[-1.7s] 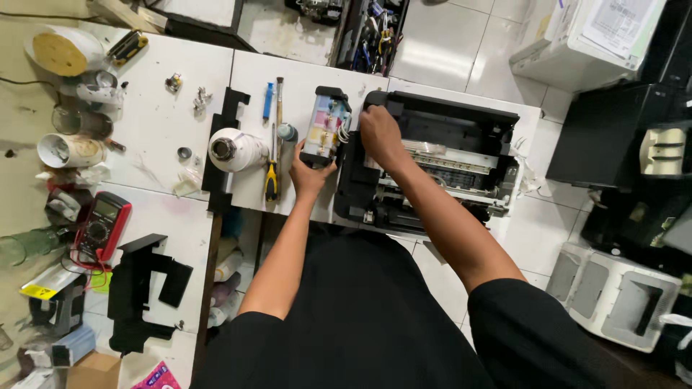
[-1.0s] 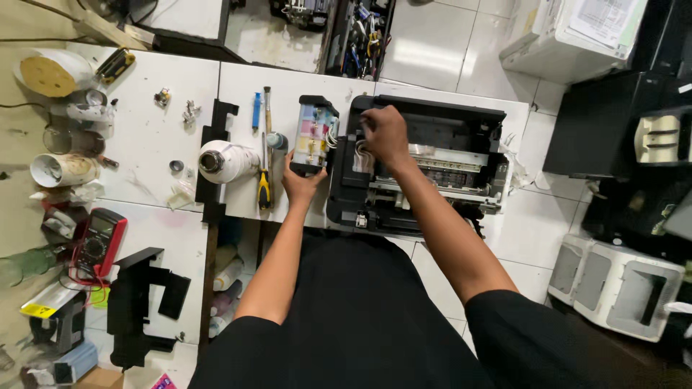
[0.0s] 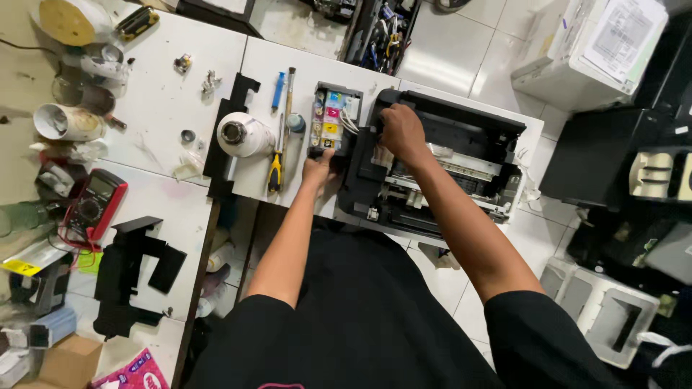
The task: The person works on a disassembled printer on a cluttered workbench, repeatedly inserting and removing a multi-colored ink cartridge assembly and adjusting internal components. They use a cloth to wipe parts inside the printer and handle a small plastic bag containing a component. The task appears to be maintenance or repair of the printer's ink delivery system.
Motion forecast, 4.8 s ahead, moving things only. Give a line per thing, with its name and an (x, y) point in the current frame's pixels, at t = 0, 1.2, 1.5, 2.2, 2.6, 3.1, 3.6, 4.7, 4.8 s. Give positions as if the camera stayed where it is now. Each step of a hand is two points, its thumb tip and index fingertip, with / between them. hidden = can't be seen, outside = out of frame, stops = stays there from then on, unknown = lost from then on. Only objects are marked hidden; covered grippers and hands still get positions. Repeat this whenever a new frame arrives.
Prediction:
small stained wiping cloth: hidden (381, 126) (379, 124) (375, 118) (373, 116) (428, 100) (432, 114) hidden hidden
left hand: (336, 147)/(324, 152) (346, 181)/(347, 127) stops
right hand: (384, 134)/(387, 124) (382, 127)/(377, 119) (356, 160)/(358, 162) (396, 116)/(394, 116) (368, 117)/(366, 108) (438, 97)/(431, 88) (436, 104)/(427, 101) (380, 116)/(383, 122) (377, 117)/(381, 121)

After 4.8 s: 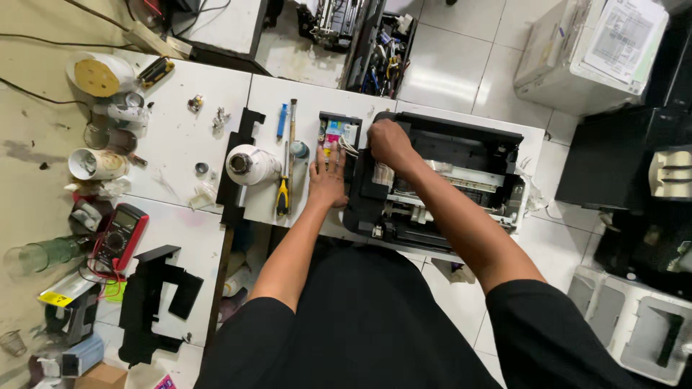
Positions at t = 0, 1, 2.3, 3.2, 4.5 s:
small stained wiping cloth: hidden (470, 143) (401, 145) hidden (374, 116)
right hand: (370, 139)/(374, 142) (462, 141)/(468, 138) (395, 146)/(395, 140) (376, 124)/(379, 127) (373, 135)/(373, 139)

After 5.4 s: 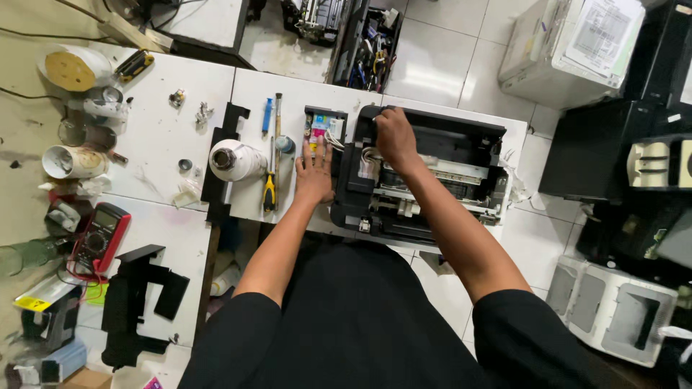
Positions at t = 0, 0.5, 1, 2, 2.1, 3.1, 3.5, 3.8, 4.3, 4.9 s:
right hand: (380, 126)/(378, 127) (378, 120)/(376, 123) (368, 117)/(366, 123) (363, 121)/(364, 128) (361, 127)/(361, 131) (354, 137)/(360, 144) (361, 136)/(363, 146) (358, 128)/(363, 135) (361, 133)/(361, 138) (364, 133)/(366, 140)

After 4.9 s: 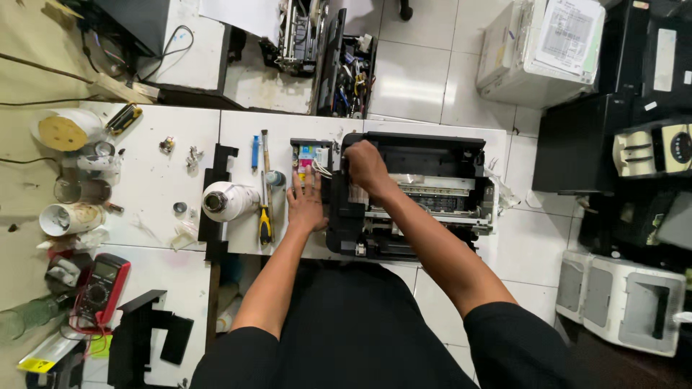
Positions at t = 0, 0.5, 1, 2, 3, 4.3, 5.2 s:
small stained wiping cloth: hidden (366, 135) hidden hidden (352, 207) hidden hidden
right hand: (349, 157)/(352, 164) (363, 135)/(358, 129) (346, 158)/(344, 163) (329, 210)/(335, 207) (354, 212)/(349, 213) (345, 237)/(349, 242) (350, 242)/(349, 242)

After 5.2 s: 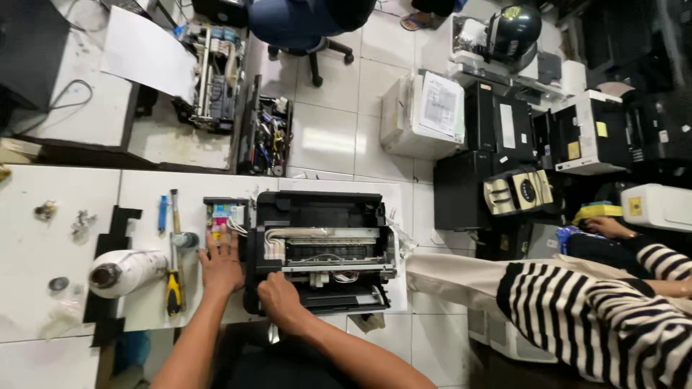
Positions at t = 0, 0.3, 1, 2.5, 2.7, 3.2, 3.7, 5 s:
right hand: (269, 296)/(268, 296) (269, 292)/(268, 293) (270, 284)/(272, 288) (261, 282)/(266, 284) (267, 256)/(266, 252) (266, 217)/(267, 218) (270, 205)/(267, 204) (268, 218)/(270, 223)

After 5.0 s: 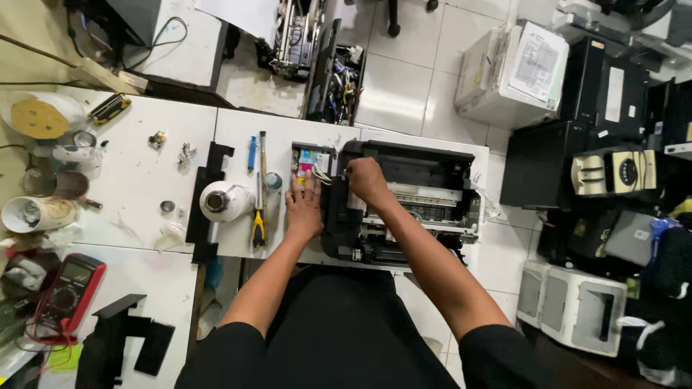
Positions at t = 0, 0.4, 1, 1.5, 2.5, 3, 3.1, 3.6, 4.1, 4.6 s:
small stained wiping cloth: hidden hidden hidden hidden (361, 170) (364, 163) (374, 151) (388, 136) (368, 150) (367, 129)
right hand: (350, 171)/(350, 177) (350, 169)/(352, 173) (342, 165)/(349, 176) (346, 170)/(349, 180) (362, 175)/(360, 175) (364, 169)/(361, 166) (372, 154)/(371, 151) (386, 137)/(385, 132) (370, 151)/(367, 151) (355, 148)/(354, 147)

